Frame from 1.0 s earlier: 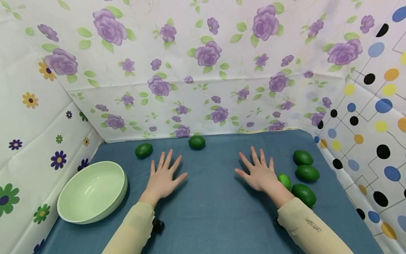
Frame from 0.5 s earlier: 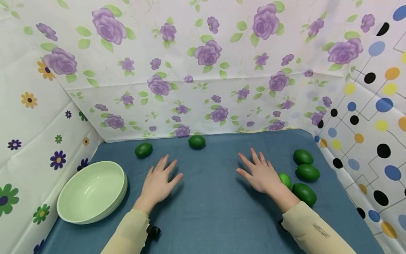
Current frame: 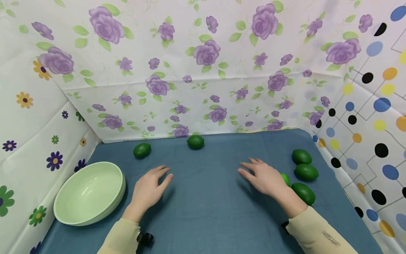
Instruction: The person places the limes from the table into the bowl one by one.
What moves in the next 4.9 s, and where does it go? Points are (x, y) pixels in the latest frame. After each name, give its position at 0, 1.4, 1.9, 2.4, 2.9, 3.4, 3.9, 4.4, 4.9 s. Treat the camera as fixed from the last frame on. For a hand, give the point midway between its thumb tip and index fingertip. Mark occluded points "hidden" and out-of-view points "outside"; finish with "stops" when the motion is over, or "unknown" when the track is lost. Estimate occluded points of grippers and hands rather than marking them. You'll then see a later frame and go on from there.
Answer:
pale green bowl: (89, 193) (89, 193) (89, 193) (93, 194) (96, 194) (119, 190) (143, 185) (163, 183) (187, 182)
left hand: (170, 171) (79, 207) (85, 224) unknown
right hand: (235, 166) (265, 177) (267, 178) (266, 178) (267, 178) (269, 179) (271, 180) stops

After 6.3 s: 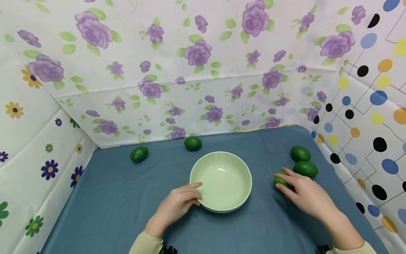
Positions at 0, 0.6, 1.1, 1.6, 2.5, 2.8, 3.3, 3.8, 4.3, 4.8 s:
right hand: (270, 179) (271, 180) (274, 178) (273, 179) (284, 181) (289, 184) (291, 186) (293, 186) (293, 185) (294, 181)

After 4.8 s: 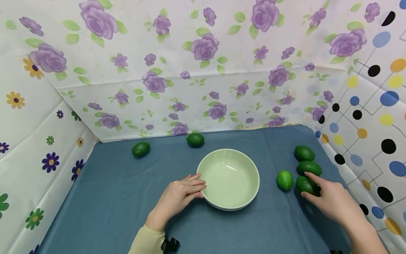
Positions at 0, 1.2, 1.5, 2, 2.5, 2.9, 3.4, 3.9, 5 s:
dark green lime: (308, 187) (274, 175) (262, 173) (247, 174) (239, 172) (232, 172) (229, 169) stops
right hand: (298, 181) (265, 171) (255, 171) (240, 172) (231, 172) (225, 171) (222, 170) (222, 168) (224, 167)

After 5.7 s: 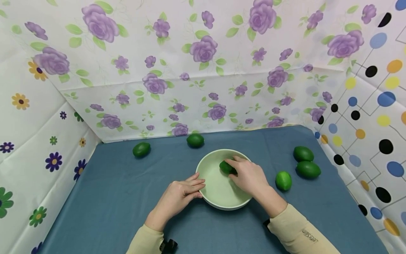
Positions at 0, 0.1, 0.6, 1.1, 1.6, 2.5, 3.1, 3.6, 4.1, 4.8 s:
right hand: (224, 167) (225, 167) (226, 166) (229, 166) (232, 169) (240, 174) (253, 171) (269, 166) (285, 163) (300, 164)

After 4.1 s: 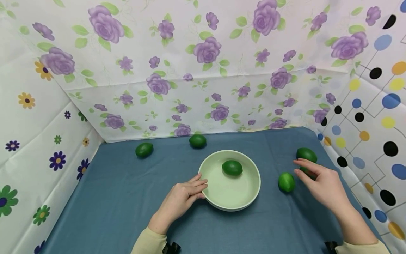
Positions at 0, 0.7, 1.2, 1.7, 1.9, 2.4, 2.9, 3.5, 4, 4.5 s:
right hand: (288, 165) (303, 166) (305, 169) (306, 170) (304, 168) (301, 168) (301, 170) stops

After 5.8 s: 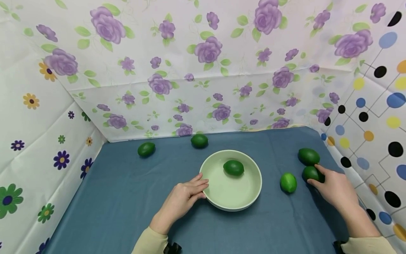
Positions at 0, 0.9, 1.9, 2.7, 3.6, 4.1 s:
dark green lime: (313, 175) (311, 174) (302, 172) (284, 171) (254, 176) (252, 177)
right hand: (307, 171) (304, 170) (294, 167) (276, 166) (247, 174) (244, 175)

